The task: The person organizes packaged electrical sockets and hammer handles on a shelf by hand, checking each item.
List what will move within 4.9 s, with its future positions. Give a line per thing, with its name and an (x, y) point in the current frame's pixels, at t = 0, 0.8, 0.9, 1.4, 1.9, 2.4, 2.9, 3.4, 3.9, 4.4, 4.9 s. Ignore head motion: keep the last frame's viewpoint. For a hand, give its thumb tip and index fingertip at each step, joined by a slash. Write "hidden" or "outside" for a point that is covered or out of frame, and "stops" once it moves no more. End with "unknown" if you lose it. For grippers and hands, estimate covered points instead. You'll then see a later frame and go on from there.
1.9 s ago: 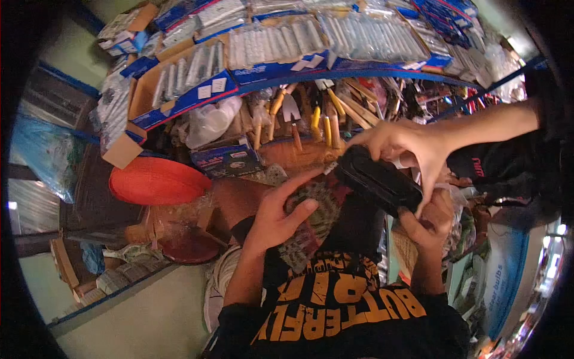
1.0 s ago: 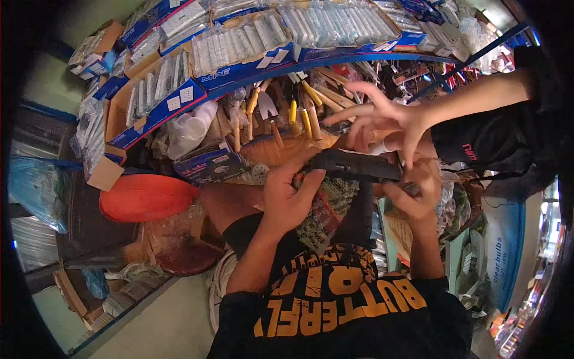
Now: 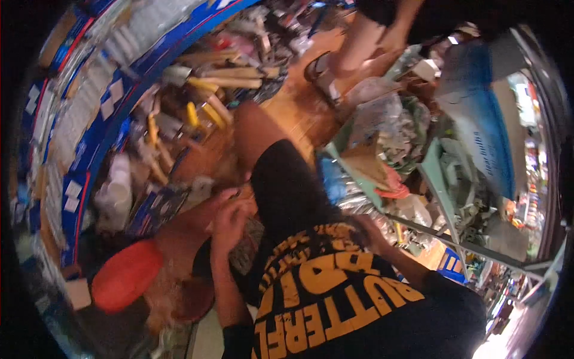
black handheld device: (355, 232) (365, 236) (367, 235) (365, 227) hidden hidden hidden hidden hidden hidden hidden
green and red patterned cloth: (246, 247) (298, 214) (304, 218) (321, 219) (308, 242) (305, 245) (318, 246) (313, 242) (315, 244) (277, 233) (238, 296)
left hand: (249, 206)/(249, 195) (346, 238)/(353, 234) (348, 242)/(352, 238) (362, 240)/(359, 236) (354, 240)/(348, 236) (351, 236)/(346, 231) (365, 235)/(357, 234) (363, 229)/(356, 226) (364, 229)/(360, 229) (333, 222)/(327, 218) (251, 265)/(248, 262)
right hand: (353, 234)/(351, 216) (362, 243)/(357, 225) (363, 243)/(358, 223) (354, 236)/(348, 223) (351, 232)/(338, 223) (348, 236)/(344, 216) (339, 237)/(332, 222) (346, 232)/(338, 223) (339, 229)/(331, 226) (362, 226)/(354, 230) (329, 168)/(335, 166)

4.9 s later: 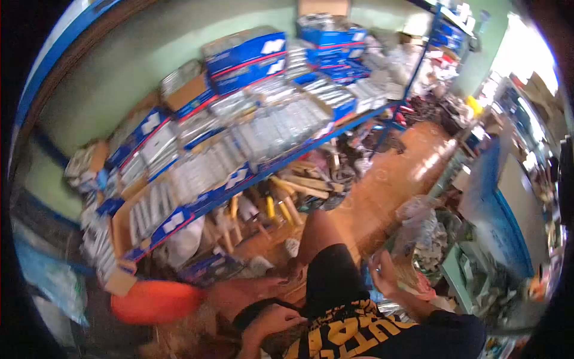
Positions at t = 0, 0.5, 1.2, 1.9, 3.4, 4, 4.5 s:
green and red patterned cloth: (280, 341) outside (275, 358) (241, 294) (196, 342) (194, 347) (201, 354)
left hand: (300, 320)/(296, 320) (295, 347)/(293, 339) (293, 341)/(288, 336) (234, 305)/(211, 283) (191, 354)/(189, 341) (188, 356)/(186, 343) outside/(200, 355)
right hand: (371, 263)/(375, 262) (486, 296)/(536, 258) unknown

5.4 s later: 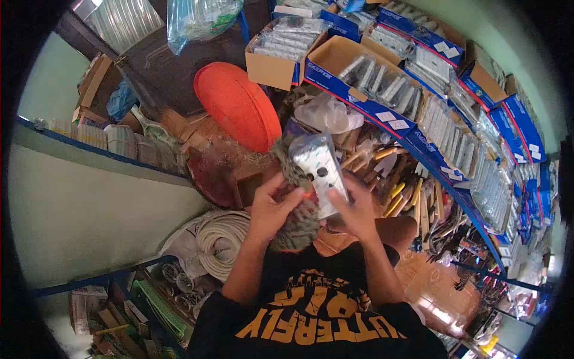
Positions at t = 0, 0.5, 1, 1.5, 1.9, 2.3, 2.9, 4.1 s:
green and red patterned cloth: (294, 197) (294, 208) (273, 184) (308, 167) (297, 180) (274, 174) (273, 187) (314, 199)
white socket in clear plastic wrap: (319, 174) (310, 193) (309, 186) (320, 190) (311, 201) (300, 202) (308, 193) (315, 204)
left hand: (302, 191)/(301, 173) (291, 198)/(290, 186) (297, 198)/(294, 189) (319, 195)/(312, 171) (308, 215)/(306, 194) (287, 208)/(284, 187) (283, 192)/(286, 194) (310, 215)/(308, 202)
right hand: (331, 190)/(329, 185) (320, 214)/(324, 208) (319, 196)/(317, 191) (335, 195)/(319, 189) (328, 201)/(310, 197) (308, 215)/(303, 198) (324, 199)/(313, 195) (316, 218)/(321, 198)

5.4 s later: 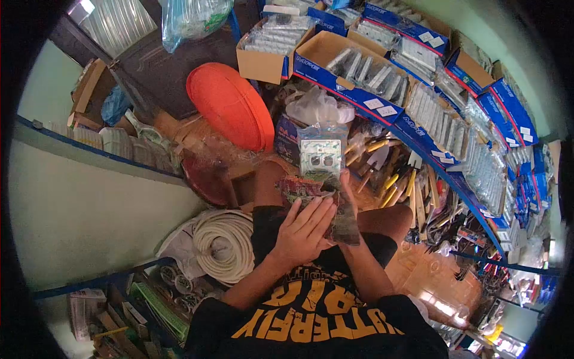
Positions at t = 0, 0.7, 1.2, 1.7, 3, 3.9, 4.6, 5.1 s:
green and red patterned cloth: (314, 196) (307, 176) (297, 191) (280, 200) (261, 247) outside outside outside
white socket in clear plastic wrap: (321, 166) (313, 177) (316, 175) (301, 184) (300, 242) outside hidden outside
left hand: (330, 233)/(332, 207) (313, 195)/(302, 165) (301, 201)/(302, 184) (275, 177)/(279, 169) (275, 231)/(274, 218) outside unknown
right hand: (347, 174)/(323, 166) (326, 186)/(318, 179) (332, 181)/(325, 177) (323, 185)/(316, 182) (313, 231)/(316, 228) outside/(420, 8) unknown

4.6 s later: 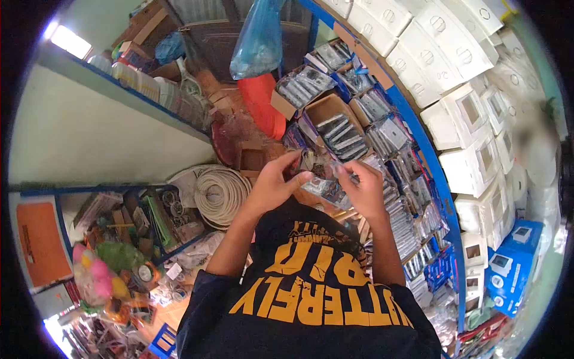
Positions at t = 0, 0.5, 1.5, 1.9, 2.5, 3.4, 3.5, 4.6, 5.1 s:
green and red patterned cloth: (309, 162) (290, 140) (277, 138) (249, 102) (280, 155) (263, 102) (272, 103) (258, 87) (213, 128)
white socket in clear plastic wrap: (326, 186) (313, 166) (304, 147) (308, 149) (308, 159) (328, 105) (324, 103) (295, 102) (242, 129)
left hand: (308, 171)/(307, 157) (285, 145)/(283, 142) (286, 144)/(287, 138) (251, 102)/(249, 90) (276, 166)/(287, 146) (269, 101)/(266, 92) (278, 102)/(276, 93) (277, 94)/(276, 84) (228, 125)/(231, 116)
right hand: (339, 168)/(345, 169) (321, 169)/(322, 163) (304, 156)/(309, 148) (316, 156)/(321, 144) (307, 168)/(308, 149) (342, 122)/(344, 113) (336, 122)/(338, 112) unknown

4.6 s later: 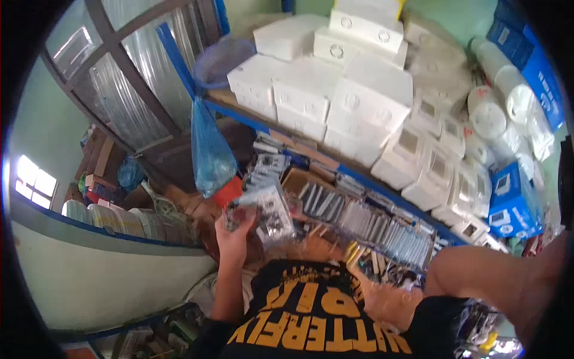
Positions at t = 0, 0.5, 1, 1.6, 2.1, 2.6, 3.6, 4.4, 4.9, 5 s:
green and red patterned cloth: (236, 215) (219, 262) (206, 315) (207, 329) (216, 320) (214, 322) hidden hidden hidden hidden
white socket in clear plastic wrap: (271, 214) (242, 255) (221, 304) (222, 312) (232, 306) (230, 308) hidden hidden hidden hidden
left hand: (253, 215)/(249, 206) (230, 257)/(228, 247) (213, 311)/(208, 305) (214, 322)/(209, 318) (224, 315)/(217, 310) (222, 315)/(215, 309) outside outside (145, 280)/(124, 292) (149, 275)/(128, 287)

